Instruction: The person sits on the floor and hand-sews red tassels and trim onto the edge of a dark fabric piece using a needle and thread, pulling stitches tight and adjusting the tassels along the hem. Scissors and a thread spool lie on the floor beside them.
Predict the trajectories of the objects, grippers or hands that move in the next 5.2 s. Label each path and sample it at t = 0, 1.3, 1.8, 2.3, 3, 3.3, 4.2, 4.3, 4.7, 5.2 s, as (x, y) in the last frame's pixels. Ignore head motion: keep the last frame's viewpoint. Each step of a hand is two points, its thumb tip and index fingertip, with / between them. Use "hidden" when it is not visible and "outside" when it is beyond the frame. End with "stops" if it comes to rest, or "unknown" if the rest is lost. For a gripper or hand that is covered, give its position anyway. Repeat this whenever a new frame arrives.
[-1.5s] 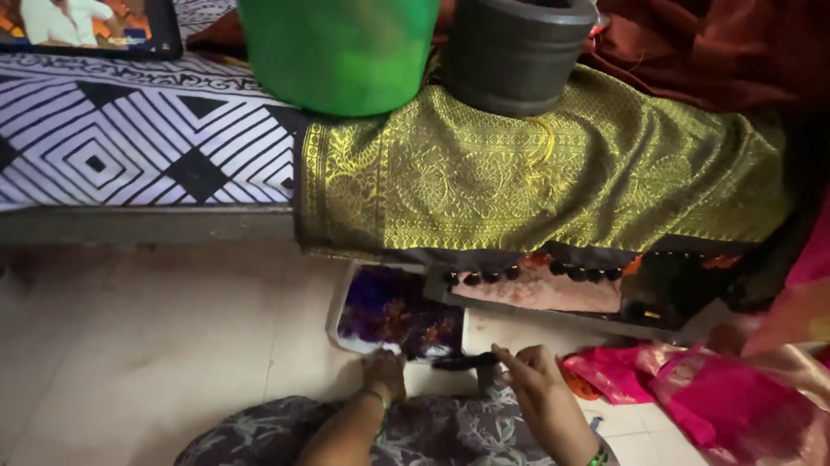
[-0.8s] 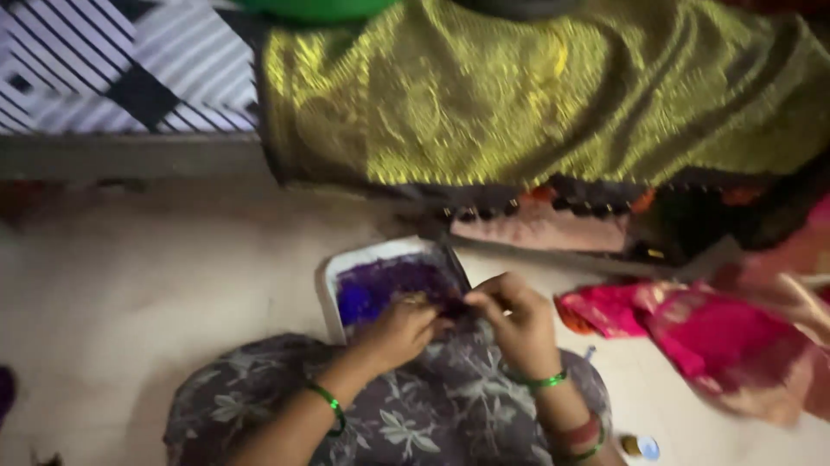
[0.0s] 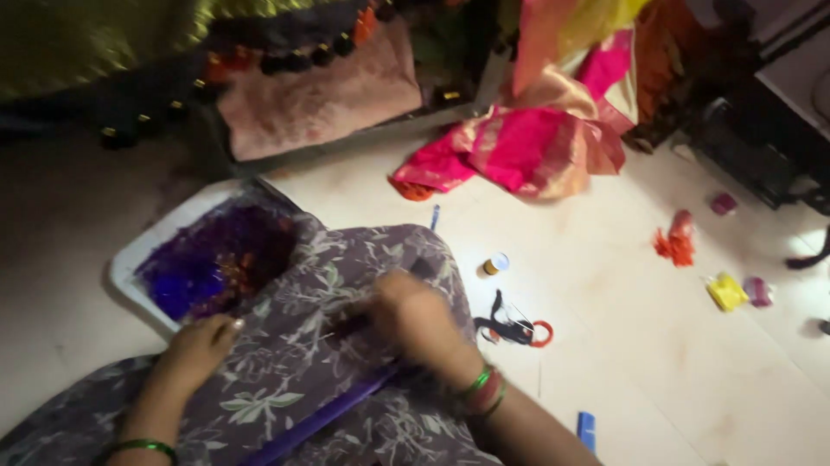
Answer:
black thread bundle on a needle: (353, 324) (399, 310) stops
short red thread bundle on a needle: hidden (419, 333) (374, 300) (338, 351) (327, 356) (333, 356) (343, 354) stops
long red thread skein: (412, 190) (412, 190) (412, 190) (412, 190) (412, 190) (449, 147) (498, 139) (522, 118) (412, 170) (255, 224)
pink and gold silk fabric: (532, 145) (532, 145) (532, 145) (546, 146) (590, 137) (573, 182) stops
left hand: (240, 325)/(234, 326) (411, 354)/(413, 344) (349, 321)/(349, 297) (337, 323)/(341, 322) (328, 329)/(333, 328) (330, 330)/(333, 329) (343, 321)/(344, 319) (352, 320)/(354, 317) (365, 321)/(338, 262) (213, 204)/(226, 199)
right hand: (390, 306)/(388, 295) (430, 332)/(428, 327) (385, 285)/(382, 282) (446, 180)/(448, 173) (643, 189)/(652, 192) (480, 150)/(489, 138) (557, 123)/(561, 110) (567, 92)/(571, 75) (436, 166)/(419, 149) (339, 206)/(316, 198)

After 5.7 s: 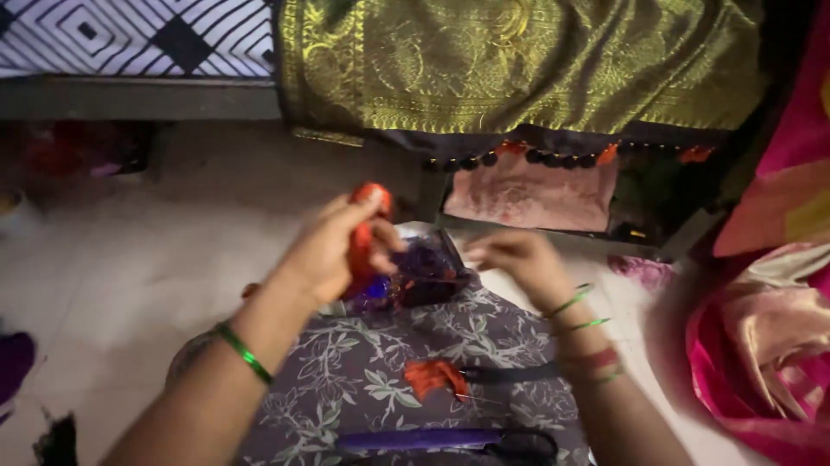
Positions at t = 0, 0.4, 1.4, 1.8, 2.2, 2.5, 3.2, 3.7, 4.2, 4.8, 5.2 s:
short red thread bundle on a needle: (434, 377) (434, 377) (460, 350) (438, 292) (445, 281) (457, 273) (441, 245) (440, 244) (434, 240) (435, 223) (436, 209)
long red thread skein: (364, 239) (245, 270) (242, 235) stops
dark saree with gold brocade and tassels: (512, 71) (512, 71) (512, 71) (512, 71) (512, 71) (512, 71) (488, 89) (489, 92) (493, 90) (498, 77) (488, 74)
left hand: (375, 196)/(387, 205) (127, 251)/(154, 244) (451, 363)/(453, 349) (404, 321)/(397, 277) (409, 304)/(405, 299) (405, 172)/(405, 169) (412, 186)/(418, 193) (412, 187)/(419, 195) (415, 176)/(422, 195) (442, 177)/(446, 197) (428, 155)/(443, 168)
right hand: (470, 264)/(463, 248) (373, 324)/(357, 322) (460, 346)/(462, 336) (460, 272)/(464, 261) (492, 219)/(490, 221) (451, 239)/(445, 234) (448, 214)/(436, 214) (447, 212)/(439, 212) (434, 205)/(426, 206) (457, 146)/(458, 131) (442, 167)/(448, 161)

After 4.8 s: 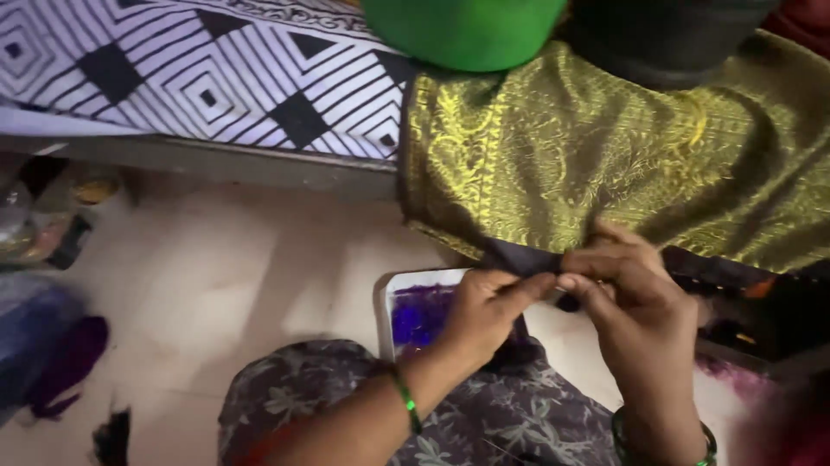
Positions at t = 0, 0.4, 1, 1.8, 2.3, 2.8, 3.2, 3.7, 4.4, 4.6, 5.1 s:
short red thread bundle on a needle: (517, 307) (521, 301) (541, 291) (538, 287) (553, 255) (517, 287) (517, 292) (514, 297) (511, 261) (514, 260) (502, 265)
purple comb: hidden hidden hidden hidden hidden hidden outside outside outside (611, 287) (592, 300)
dark saree with gold brocade and tassels: (629, 168) (615, 165) (623, 161) (626, 163) (623, 155) (614, 162) (624, 169) (594, 215) (632, 155) (633, 152) (616, 155)
left hand: (544, 280)/(543, 300) (534, 258)/(549, 276) (535, 265)/(543, 296) (530, 259)/(547, 291) (521, 254)/(530, 272) (515, 279)/(530, 290) (510, 277)/(511, 271) (527, 260)/(530, 261) (526, 238)/(526, 239) (528, 244)/(524, 258) (516, 252)/(518, 262)
right hand: (582, 271)/(588, 259) (554, 284)/(564, 282) (596, 257)/(606, 259) (601, 250)/(600, 252) (686, 213)/(701, 217) (569, 341)/(536, 330) (537, 262)/(525, 268) (566, 400)/(563, 384) outside/(499, 434) (616, 312)/(599, 288) (600, 307)/(575, 278)

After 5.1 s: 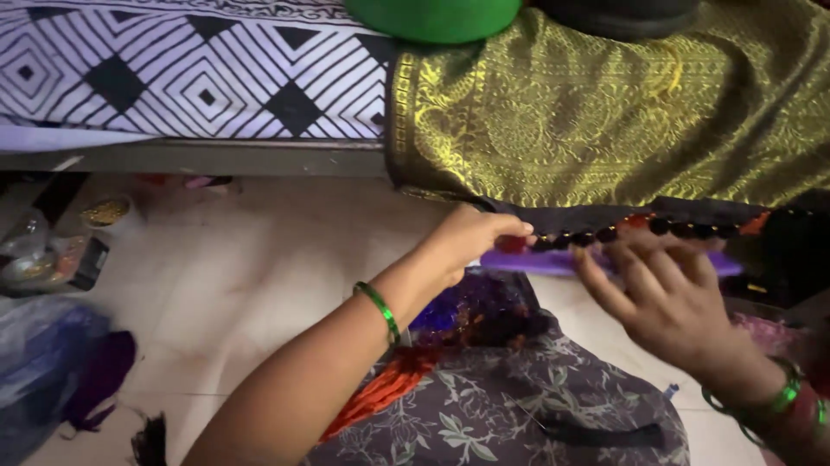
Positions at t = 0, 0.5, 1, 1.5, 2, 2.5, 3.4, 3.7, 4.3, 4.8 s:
short red thread bundle on a needle: (512, 242) (518, 252) (513, 243) (527, 252) (526, 251) (527, 255) (541, 256) (528, 258) stops
purple comb: (603, 264) (601, 287) (498, 393) stops
left hand: (526, 227)/(528, 238) (526, 224)/(529, 238) (516, 255)/(523, 258) (523, 241)/(525, 255) (359, 195)/(361, 184) outside (503, 253)/(504, 244) (524, 240)/(534, 255) (514, 240)/(500, 236) (528, 237)/(534, 244)
right hand: (612, 273)/(585, 246) (624, 313)/(586, 275) (543, 307)/(534, 297) (527, 257)/(514, 277) (542, 241)/(526, 256) (543, 242)/(526, 260) (548, 253)/(529, 257) (529, 265)/(510, 279) (532, 246)/(510, 253) (577, 265)/(579, 262)

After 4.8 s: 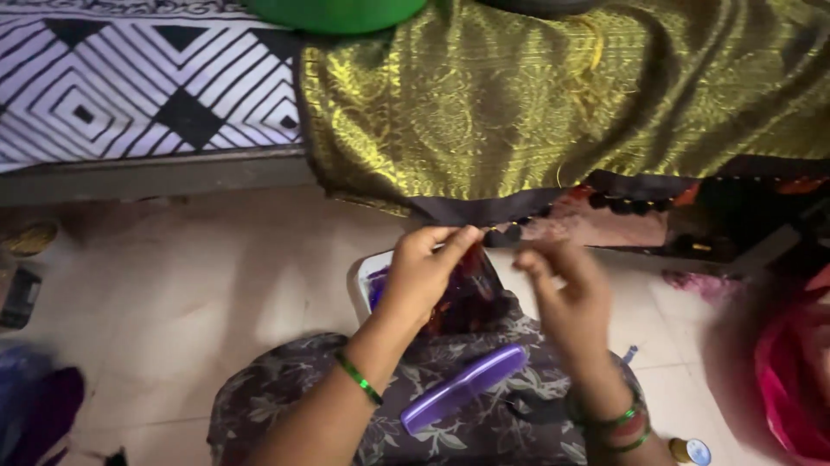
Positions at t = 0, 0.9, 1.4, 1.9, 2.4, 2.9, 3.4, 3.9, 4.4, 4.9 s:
right hand: (522, 258)/(525, 254) (504, 255)/(509, 245) (487, 301)/(483, 293) (582, 193)/(586, 181) (491, 285)/(479, 276) (522, 274)/(523, 261) (640, 281)/(620, 286) (460, 296)/(442, 250) (514, 320)/(518, 272) (538, 308)/(533, 279)

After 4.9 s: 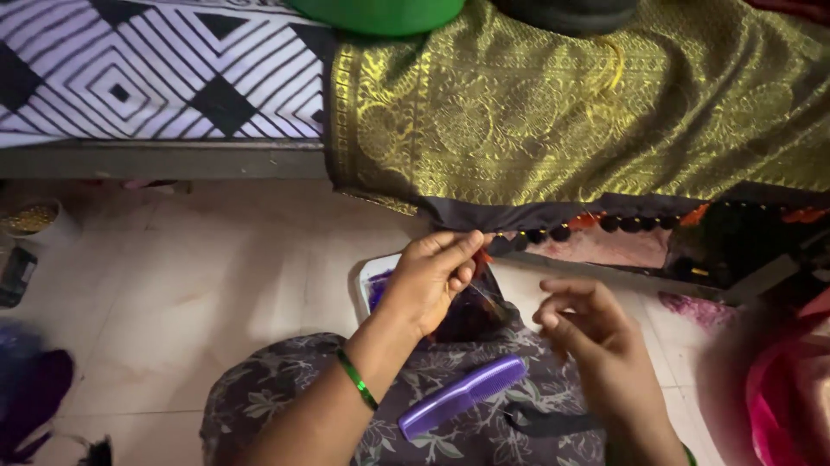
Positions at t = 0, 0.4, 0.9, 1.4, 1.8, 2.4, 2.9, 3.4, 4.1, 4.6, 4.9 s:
dark saree with gold brocade and tassels: (564, 116) (567, 119) (546, 114) (555, 109) (564, 122) (562, 110) (562, 114) (556, 116) (560, 114) (573, 119) (566, 118)
left hand: (474, 235)/(487, 243) (486, 242)/(489, 246) (471, 247)/(479, 247) (468, 237)/(462, 235) (472, 252)/(476, 249) (459, 238)/(451, 229) (471, 244)/(476, 241) (468, 248)/(465, 240) (475, 249)/(473, 242) (457, 241)/(444, 229) (462, 237)/(462, 256)
right hand: (547, 321)/(544, 292) (529, 271)/(527, 255) (455, 243)/(444, 229) (456, 203)/(453, 189) (510, 261)/(509, 247) (459, 212)/(454, 205) (488, 252)/(493, 240) (507, 260)/(489, 248) (497, 241)/(499, 235) (493, 238)/(491, 245) (487, 245)/(484, 249)

